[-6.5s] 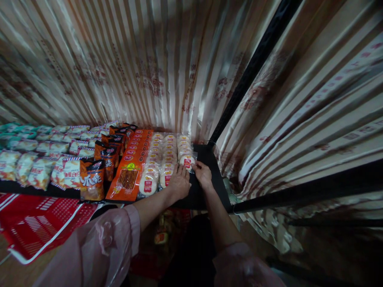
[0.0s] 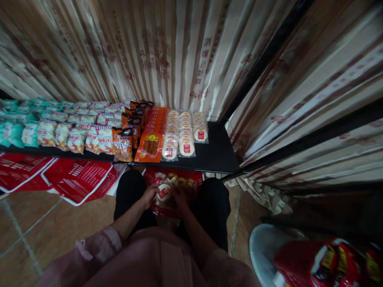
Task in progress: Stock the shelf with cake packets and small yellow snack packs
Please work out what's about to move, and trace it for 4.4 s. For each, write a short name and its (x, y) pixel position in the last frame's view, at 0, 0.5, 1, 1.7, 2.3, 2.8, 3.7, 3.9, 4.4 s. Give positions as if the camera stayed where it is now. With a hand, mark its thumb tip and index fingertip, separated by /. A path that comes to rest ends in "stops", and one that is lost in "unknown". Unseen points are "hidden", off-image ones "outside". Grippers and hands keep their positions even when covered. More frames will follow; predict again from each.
round white cake packet with red label: (164, 192) (169, 193) (176, 192) (191, 177) (208, 166) (209, 159) (208, 146) (206, 144) (204, 140)
left hand: (160, 192)/(160, 188) (166, 198)/(164, 194) (170, 196)/(169, 195) (183, 181)/(183, 180) (197, 169)/(200, 168) (203, 165)/(203, 159) (210, 159)/(210, 150) (209, 156)/(209, 149) (208, 146)/(209, 144)

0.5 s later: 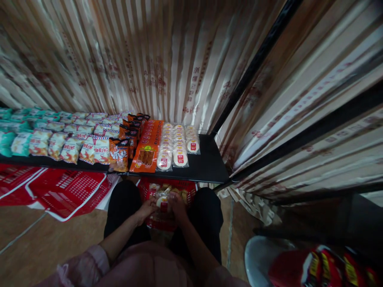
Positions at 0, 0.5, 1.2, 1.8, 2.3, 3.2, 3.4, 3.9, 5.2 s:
round white cake packet with red label: (163, 204) (170, 202) (185, 187) (200, 176) (201, 169) (200, 157) (198, 154) (196, 151) (194, 149)
left hand: (160, 209)/(158, 205) (164, 206)/(163, 205) (177, 191)/(177, 190) (190, 179)/(193, 177) (195, 175)/(195, 169) (202, 169)/(202, 161) (200, 166)/(201, 159) (200, 157)/(201, 155) (202, 154)/(203, 150)

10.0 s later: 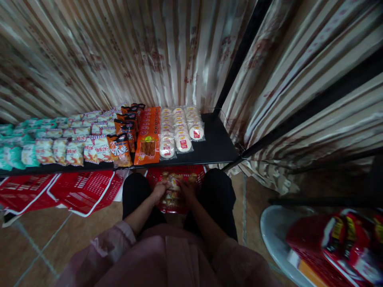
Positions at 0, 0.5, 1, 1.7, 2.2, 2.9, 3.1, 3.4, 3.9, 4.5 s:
round white cake packet with red label: (172, 184) (169, 186) (186, 180) (201, 164) (205, 155) (204, 145) (204, 143) (202, 140) (199, 138) (199, 137)
left hand: (174, 183)/(172, 185) (170, 186)/(169, 185) (179, 180)/(182, 176) (190, 164)/(191, 158) (198, 161)/(200, 153) (204, 164)/(204, 154) (205, 162)/(205, 152) (204, 158)/(203, 149) (202, 155)/(200, 146) (201, 154)/(198, 146)

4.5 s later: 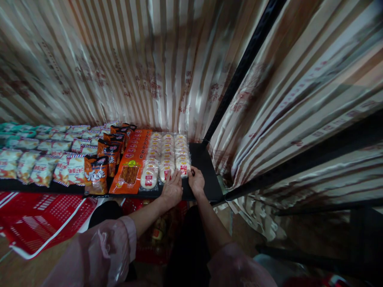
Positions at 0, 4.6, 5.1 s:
left hand: (183, 188)/(182, 178) (143, 226)/(141, 228) (146, 222)/(143, 222)
right hand: (189, 171)/(189, 168) (153, 220)/(150, 221) (162, 218)/(160, 215)

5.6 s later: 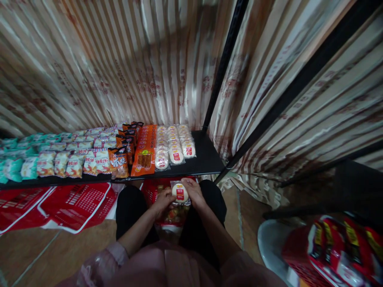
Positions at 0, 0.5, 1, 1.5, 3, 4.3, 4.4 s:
round white cake packet with red label: (180, 193) (182, 184) (186, 176) (191, 169) (192, 157) stops
left hand: (179, 197)/(178, 195) (181, 189)/(179, 187) (181, 180)/(181, 178) (182, 173)/(184, 172) (189, 167)/(189, 162) stops
right hand: (181, 180)/(181, 181) (187, 178)/(186, 178) (190, 175)/(189, 173) (196, 168)/(195, 167) (196, 159)/(197, 156) (194, 156)/(196, 153) (194, 156)/(196, 153)

